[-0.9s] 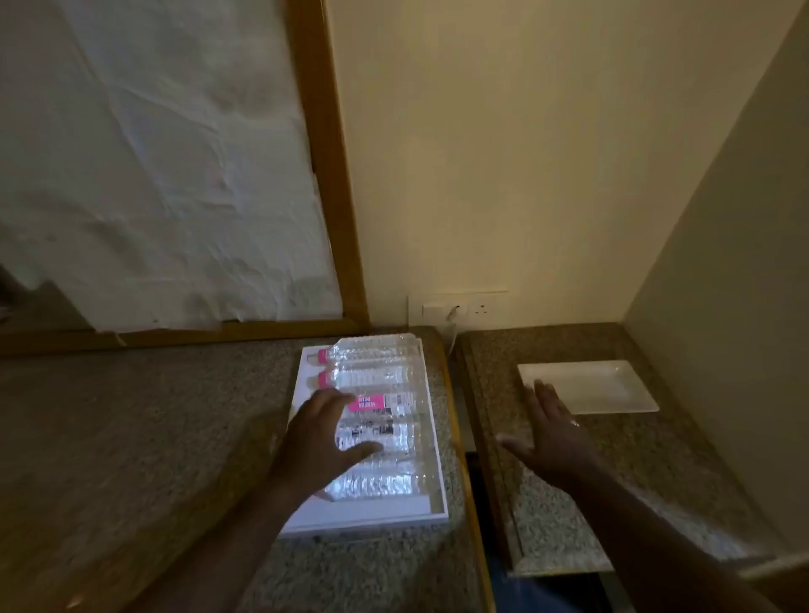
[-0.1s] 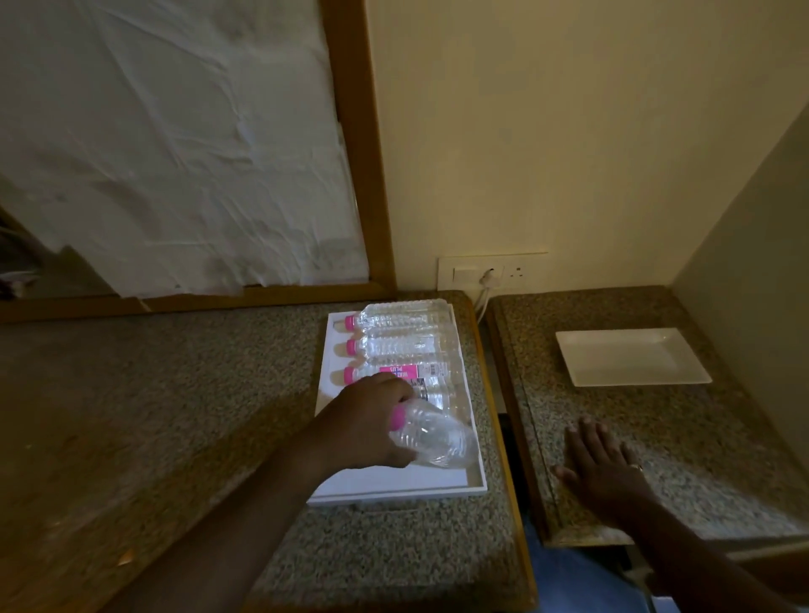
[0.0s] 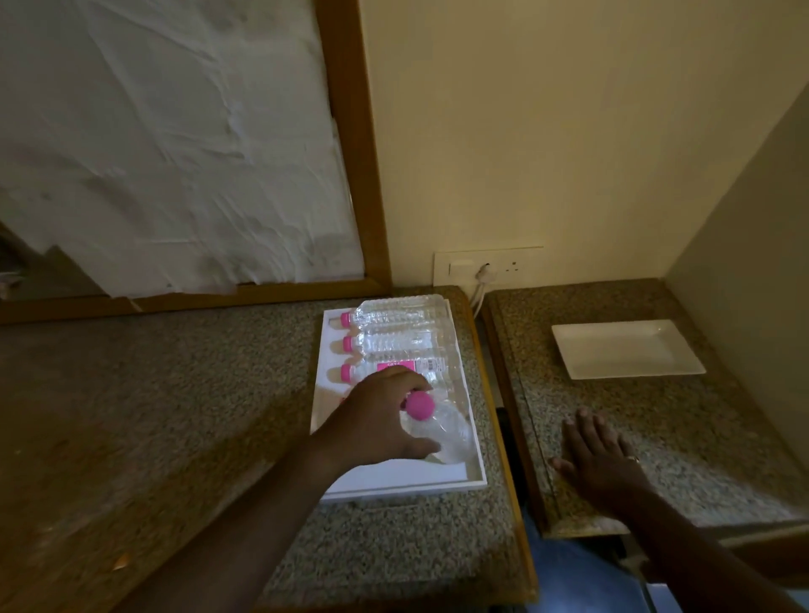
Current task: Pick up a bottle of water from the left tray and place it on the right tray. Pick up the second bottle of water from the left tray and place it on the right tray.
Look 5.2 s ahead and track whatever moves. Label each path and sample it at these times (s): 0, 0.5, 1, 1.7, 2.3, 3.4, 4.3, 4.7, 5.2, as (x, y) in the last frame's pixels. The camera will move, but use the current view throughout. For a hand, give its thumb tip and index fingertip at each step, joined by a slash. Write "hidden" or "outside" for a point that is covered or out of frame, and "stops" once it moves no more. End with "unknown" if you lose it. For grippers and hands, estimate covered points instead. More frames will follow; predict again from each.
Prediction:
clear water bottle with pink cap: (437, 426) (460, 412) (635, 307) (691, 317) stops
clear water bottle with pink cap: (410, 399) (410, 399) (410, 399) (410, 399) (410, 399) (403, 426) (454, 384) (509, 348) (648, 314)
left hand: (442, 449)/(432, 387) (482, 448)/(460, 386) (655, 335)/(633, 293) (701, 343)/(685, 302) (580, 354)/(562, 338) (385, 458)/(376, 405) (479, 401)/(452, 349) (532, 367)/(516, 313) (664, 333)/(654, 294)
right hand: (556, 458)/(571, 417) (563, 458)/(575, 426) (669, 442)/(685, 404) (668, 442)/(690, 406) (672, 441)/(691, 405) (538, 448)/(551, 433) (539, 443)/(551, 435) (612, 448)/(631, 412) (626, 445)/(642, 411)

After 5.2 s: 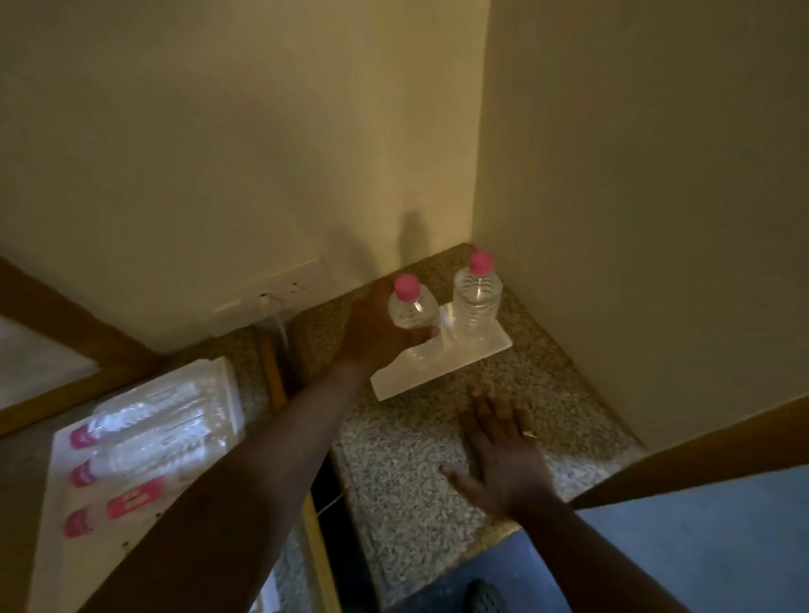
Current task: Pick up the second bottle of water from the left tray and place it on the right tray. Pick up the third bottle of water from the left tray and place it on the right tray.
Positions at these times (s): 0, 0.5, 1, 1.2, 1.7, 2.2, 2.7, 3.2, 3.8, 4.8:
clear water bottle with pink cap: (415, 317) (435, 308) stops
clear water bottle with pink cap and label: (137, 498) (137, 498) (137, 498) (137, 498) (137, 498) (169, 556) (125, 551) (141, 524) (167, 473) (397, 328)
left hand: (435, 335)/(414, 292) (456, 325)/(432, 282) (390, 384)/(357, 334) (307, 436)/(278, 385) (139, 532)/(116, 472) outside/(123, 540) (101, 602)/(78, 530) (174, 541)/(126, 475) (204, 489)/(162, 419) (413, 347)/(392, 299)
right hand: (443, 463)/(461, 408) (448, 463)/(466, 409) (448, 462)/(468, 407) (411, 480)/(428, 427) (356, 502)/(382, 454) (364, 502)/(379, 446) (367, 501)/(379, 449) (366, 497)/(379, 448) (403, 473)/(426, 423) (410, 466)/(429, 421)

